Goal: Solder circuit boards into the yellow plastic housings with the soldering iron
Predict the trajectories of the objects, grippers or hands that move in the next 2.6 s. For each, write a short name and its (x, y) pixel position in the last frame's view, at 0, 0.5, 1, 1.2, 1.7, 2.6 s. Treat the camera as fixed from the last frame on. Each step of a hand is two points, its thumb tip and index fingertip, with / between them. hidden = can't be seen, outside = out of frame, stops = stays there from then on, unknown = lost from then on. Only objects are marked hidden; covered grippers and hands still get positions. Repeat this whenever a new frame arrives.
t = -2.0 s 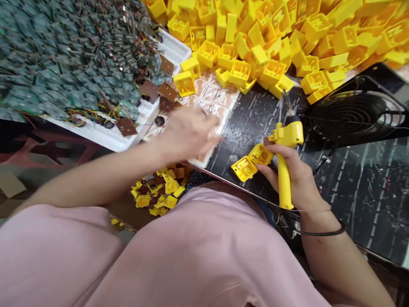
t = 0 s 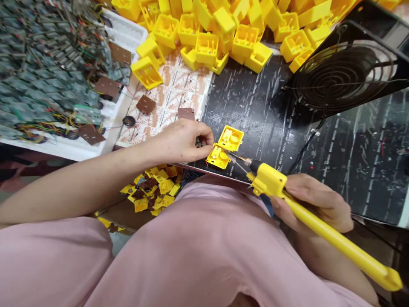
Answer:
yellow soldering iron: (297, 207) (281, 205) (304, 207) (305, 201) (308, 196) (299, 207)
left hand: (206, 147)/(207, 150) (207, 146)/(207, 149) (208, 148)/(207, 151) (207, 147)/(207, 150) (194, 147)/(201, 140) (208, 150)/(207, 159)
right hand: (268, 191)/(279, 190) (255, 189)/(265, 200) (275, 191)/(283, 198) (278, 188)/(297, 179) (282, 178)/(309, 167) (272, 198)/(296, 183)

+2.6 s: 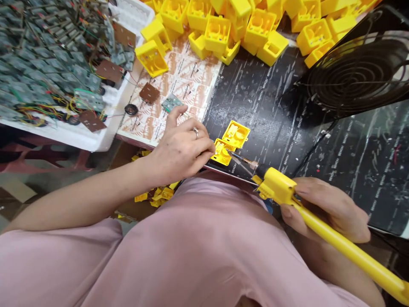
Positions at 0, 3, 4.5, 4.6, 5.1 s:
yellow soldering iron: (304, 211) (334, 195) (304, 191) (304, 191) (309, 189)
left hand: (211, 145)/(210, 154) (194, 106)/(194, 107) (225, 125)/(219, 129) (225, 125)/(220, 129) (225, 122)/(222, 125)
right hand: (275, 199)/(305, 187) (304, 189)/(347, 163) (270, 173)/(288, 173) (268, 170)/(285, 175) (270, 171)/(289, 178)

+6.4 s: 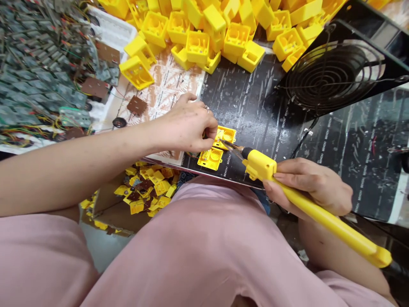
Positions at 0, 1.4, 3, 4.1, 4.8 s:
yellow soldering iron: (291, 193) (329, 188) (303, 149) (246, 121) (255, 134)
yellow plastic housing: (136, 72) (136, 72) (136, 72) (224, 134) (221, 134)
yellow plastic housing: (139, 50) (139, 50) (198, 138) (223, 157) (220, 157)
small wired circuit board: (137, 106) (137, 106) (137, 106) hidden (197, 123)
left hand: (211, 137)/(205, 141) (215, 169)/(244, 141) (196, 148)/(205, 129) (167, 120)/(176, 123) (191, 124)/(215, 100)
right hand: (260, 178)/(275, 185) (307, 173)/(351, 161) (273, 151)/(273, 132) (227, 130)/(223, 119) (218, 150)/(228, 131)

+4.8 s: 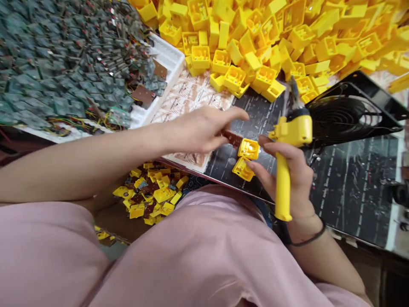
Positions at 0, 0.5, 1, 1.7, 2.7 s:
yellow soldering iron: (285, 153) (280, 154) (326, 186) (327, 199) hidden
small wired circuit board: (233, 137) (247, 154) hidden hidden hidden
left hand: (222, 137)/(245, 120) (223, 141)/(226, 138) (237, 145)/(238, 146) (234, 147)/(232, 149) (234, 146)/(231, 148)
right hand: (246, 162)/(261, 148) (250, 156)/(263, 147) (297, 185)/(323, 149) (291, 184)/(301, 188) unknown

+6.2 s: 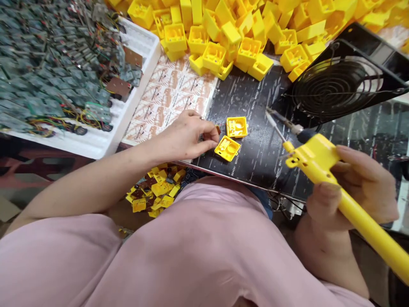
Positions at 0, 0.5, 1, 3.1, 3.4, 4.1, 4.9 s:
yellow soldering iron: (332, 189) (327, 190) (295, 207) (297, 205) (309, 193) (315, 197) (308, 194)
left hand: (212, 142)/(212, 146) (211, 141)/(209, 145) (216, 143)/(213, 147) (218, 143)/(210, 148) (214, 131)/(214, 132) (213, 135)/(212, 137) (214, 140)/(211, 143)
right hand: (315, 186)/(348, 144) (306, 175)/(332, 155) (270, 189)/(279, 189) (269, 187)/(279, 189) (275, 179)/(317, 159) (281, 181)/(313, 173) (279, 181)/(306, 166)

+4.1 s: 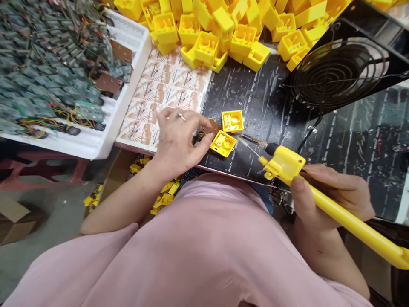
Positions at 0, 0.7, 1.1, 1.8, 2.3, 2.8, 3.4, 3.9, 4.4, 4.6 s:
yellow soldering iron: (313, 192) (306, 189) (306, 191) (277, 193) (300, 193) (344, 188) (324, 181) (341, 172) (336, 160) (284, 126)
yellow plastic housing: hidden hidden hidden hidden hidden hidden hidden (241, 93) (231, 130) (231, 130)
yellow plastic housing: hidden hidden hidden hidden hidden hidden hidden (253, 70) (252, 80) (252, 80)
left hand: (207, 131)/(208, 133) (210, 137)/(207, 139) (214, 133)/(215, 139) (218, 131)/(215, 138) (218, 130)/(214, 137) (236, 149)/(247, 131) (193, 92)/(201, 74) (235, 85)/(235, 69) (201, 140)/(214, 129) (211, 139)/(223, 121)
right hand: (279, 177)/(311, 167) (277, 176)/(303, 160) (277, 178)/(309, 162) (252, 179)/(264, 185) (271, 178)/(285, 183) (319, 171)/(362, 161) (298, 165)/(323, 157) (316, 156)/(354, 144) (298, 152)/(298, 138) (253, 142)/(259, 126)

